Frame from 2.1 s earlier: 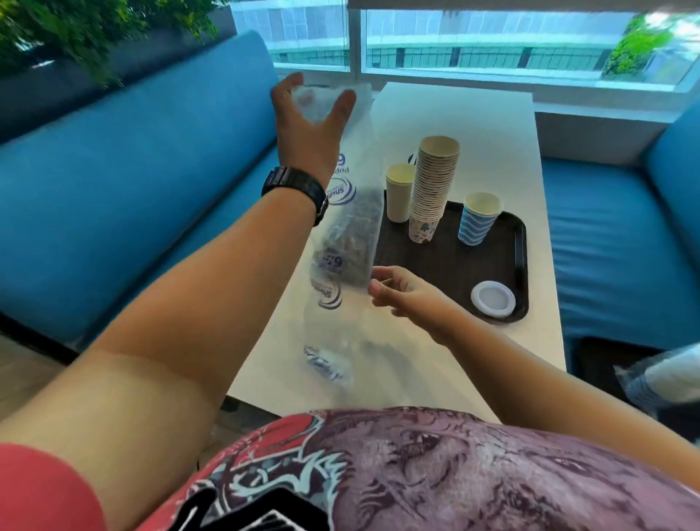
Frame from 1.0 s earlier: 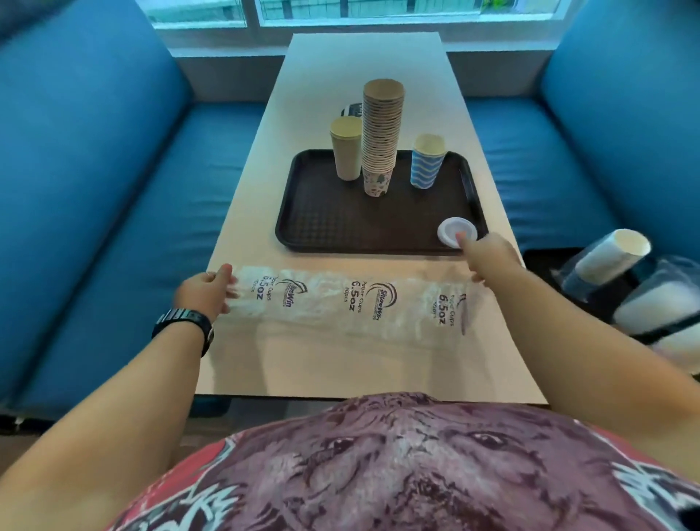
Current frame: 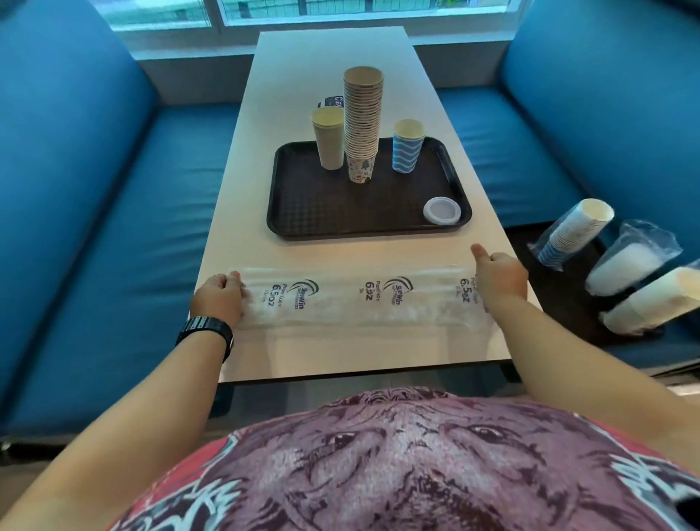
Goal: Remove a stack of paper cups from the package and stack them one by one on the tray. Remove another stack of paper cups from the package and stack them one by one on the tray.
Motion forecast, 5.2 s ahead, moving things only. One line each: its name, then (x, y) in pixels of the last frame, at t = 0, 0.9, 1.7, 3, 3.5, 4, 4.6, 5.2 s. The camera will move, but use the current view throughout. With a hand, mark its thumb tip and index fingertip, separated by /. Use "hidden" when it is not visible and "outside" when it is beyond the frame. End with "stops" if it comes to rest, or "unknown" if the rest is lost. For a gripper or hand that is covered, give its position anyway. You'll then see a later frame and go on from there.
empty printed plastic sleeve: (359, 298) (335, 286) (337, 287) (389, 291) stops
stack of white paper cups in a clear bag: (654, 301) (654, 301) (654, 301) (654, 301) outside outside outside (545, 139)
left hand: (231, 271)/(242, 291) (395, 299)/(391, 269) (407, 292)/(407, 266) (438, 256)/(433, 236) (637, 265)/(630, 246) (684, 302)/(666, 274) outside/(697, 153) (473, 183)/(406, 120)
right hand: (480, 242)/(482, 275) (408, 274)/(414, 250) (432, 282)/(432, 254) (524, 263)/(529, 250) (699, 289)/outside (699, 308)/(693, 306) outside (472, 159)/(477, 140)

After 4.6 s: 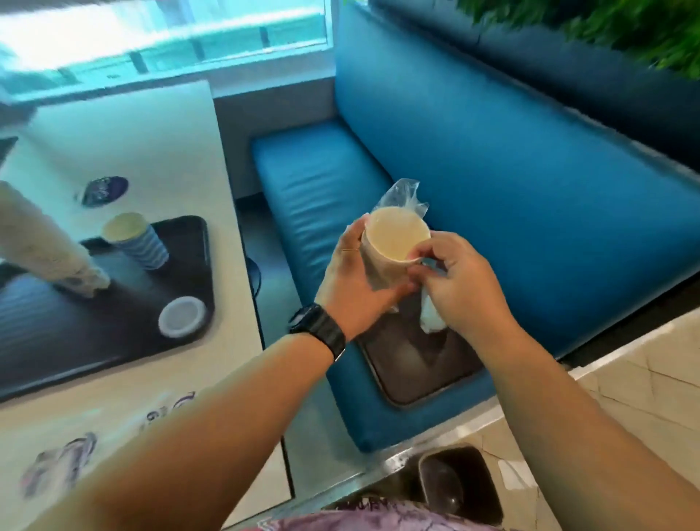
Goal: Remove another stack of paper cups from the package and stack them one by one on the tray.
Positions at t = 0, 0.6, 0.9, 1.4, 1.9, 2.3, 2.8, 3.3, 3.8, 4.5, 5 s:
stack of white paper cups in a clear bag: (392, 254) outside outside hidden hidden outside hidden hidden outside outside hidden
left hand: (418, 287)/(367, 224) outside outside outside outside outside outside outside outside outside outside
right hand: (410, 272)/(407, 259) outside outside outside outside outside outside outside outside outside outside

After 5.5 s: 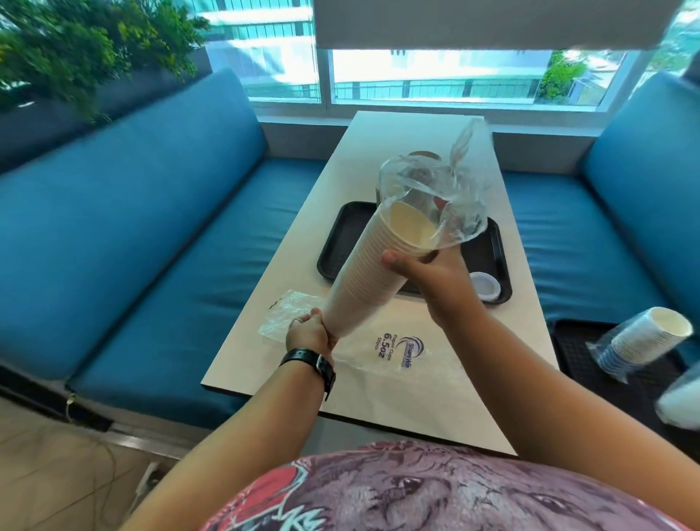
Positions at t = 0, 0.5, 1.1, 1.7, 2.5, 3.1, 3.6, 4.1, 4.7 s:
stack of white paper cups in a clear bag: (376, 268) (382, 261) (371, 257) (368, 257) (373, 250) (370, 260) (397, 269) (391, 300) (381, 309)
left hand: (321, 313)/(320, 311) (306, 284)/(335, 295) (299, 283)/(311, 287) (272, 277)/(296, 293) (314, 286)/(311, 275) (284, 289)/(304, 302) (325, 303)/(321, 296) (384, 236)/(379, 242) (376, 263)/(375, 268)
right hand: (382, 256)/(405, 213) (386, 253)/(415, 220) (397, 246)/(408, 210) (388, 247)/(391, 223) (397, 239)/(412, 207) (439, 207)/(420, 215) (448, 198)/(429, 207) (407, 230)/(404, 242) (392, 273)/(389, 271)

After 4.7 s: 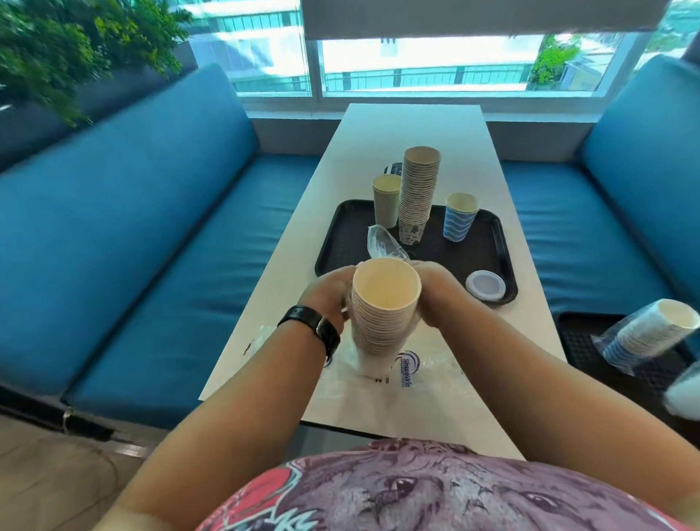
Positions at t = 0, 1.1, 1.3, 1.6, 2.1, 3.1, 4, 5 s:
stack of white paper cups in a clear bag: (384, 317) (391, 272) (393, 274) (358, 278) (298, 275) (292, 238) (299, 233) (290, 224)
white paper cup: hidden (396, 213) (397, 209) (354, 210) (283, 205) (281, 163) (305, 140) (351, 175)
white paper cup: hidden hidden hidden hidden hidden hidden (303, 170) (289, 170)
left hand: (376, 269)/(376, 274) (425, 272)/(352, 204) (426, 264)/(351, 192) (390, 266)/(328, 205) (327, 258)/(284, 201) (320, 215)/(282, 165) (321, 208)/(286, 163) (304, 205)/(269, 169)
right hand: (394, 279)/(391, 277) (430, 199)/(425, 180) (412, 213)/(402, 212) (378, 211)/(370, 215) (321, 205)/(313, 205) (314, 166)/(311, 170) (335, 127)/(333, 128) (369, 178)/(364, 179)

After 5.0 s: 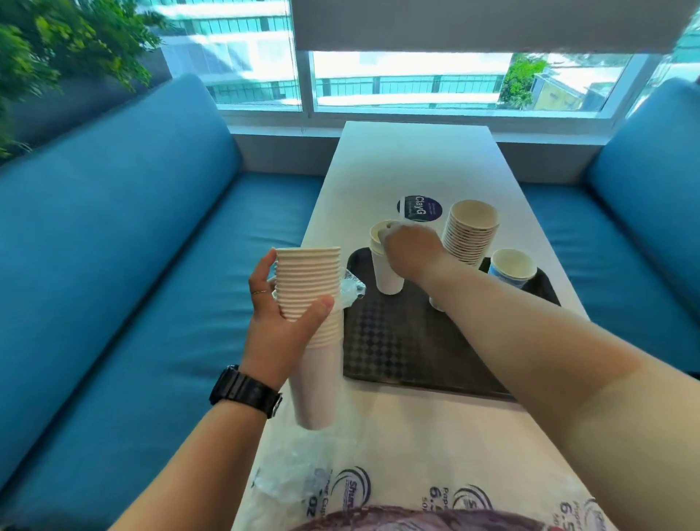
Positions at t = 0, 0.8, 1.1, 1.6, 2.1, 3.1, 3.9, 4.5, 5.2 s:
stack of white paper cups in a clear bag: (312, 334) (329, 344) (341, 358) (334, 366) (333, 369) (335, 355) (332, 371) (335, 393) (333, 366)
white paper cup: (385, 243) (386, 263) (386, 263) (386, 263) (386, 263) hidden hidden hidden hidden
white paper cup: (308, 254) (334, 260) (347, 267) (346, 277) (385, 191) (380, 243) (382, 256) stops
white paper cup: hidden hidden hidden hidden (342, 312) (339, 278) (320, 358) (343, 368) (382, 203)
left hand: (332, 305)/(278, 249) (359, 318)/(303, 253) (377, 330)/(320, 258) (367, 334)/(324, 271) (360, 331)/(316, 278) (357, 329)/(310, 273) (373, 343)/(312, 278) (377, 366)/(327, 290) (356, 335)/(305, 276)
right hand: (401, 238)/(392, 236) (377, 256)/(367, 252) (373, 271)/(364, 267) (369, 274)/(362, 279) (410, 153)/(404, 151) (391, 250)/(380, 244) (350, 311)/(349, 280) (350, 288)/(359, 247) (366, 200)/(399, 164)

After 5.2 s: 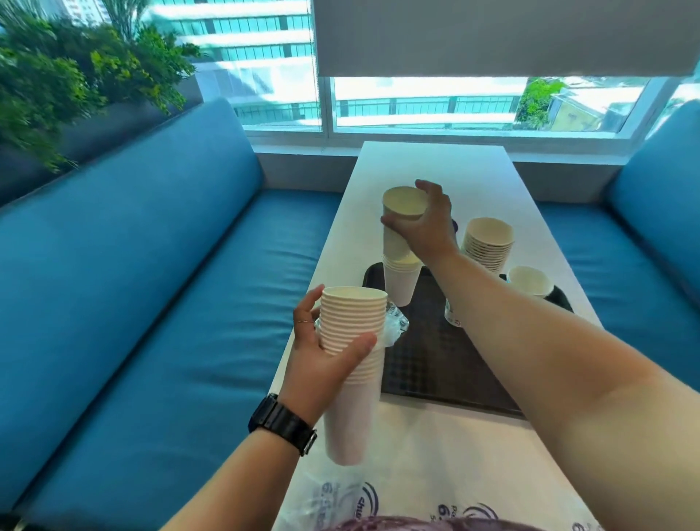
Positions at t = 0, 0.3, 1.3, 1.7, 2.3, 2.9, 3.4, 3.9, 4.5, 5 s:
stack of white paper cups in a clear bag: (352, 372) (352, 360) (345, 356) (353, 355) (356, 372) (351, 372) (349, 374) (344, 378) (345, 363) (340, 363)
white paper cup: (402, 219) (392, 221) (387, 261) (387, 261) (387, 261) (387, 261) (387, 261) (387, 261) hidden hidden
white paper cup: (354, 296) (351, 289) (344, 284) (351, 281) (369, 297) (357, 297) (358, 295) (396, 211) (387, 249) (384, 255)
left hand: (375, 343)/(327, 286) (370, 331)/(325, 283) (366, 324)/(318, 278) (375, 331)/(327, 281) (395, 354)/(344, 287) (387, 349)/(337, 290) (385, 350)/(337, 293) (374, 353)/(325, 297) (368, 340)/(323, 293) (366, 342)/(318, 293)
right hand: (384, 216)/(416, 183) (392, 235)/(411, 220) (404, 273)/(410, 241) (375, 253)/(376, 247) (368, 322)/(360, 282) (363, 310)/(362, 308) (368, 299)/(367, 307) (414, 189)/(411, 186) (386, 253)/(388, 254) (389, 254)/(383, 249)

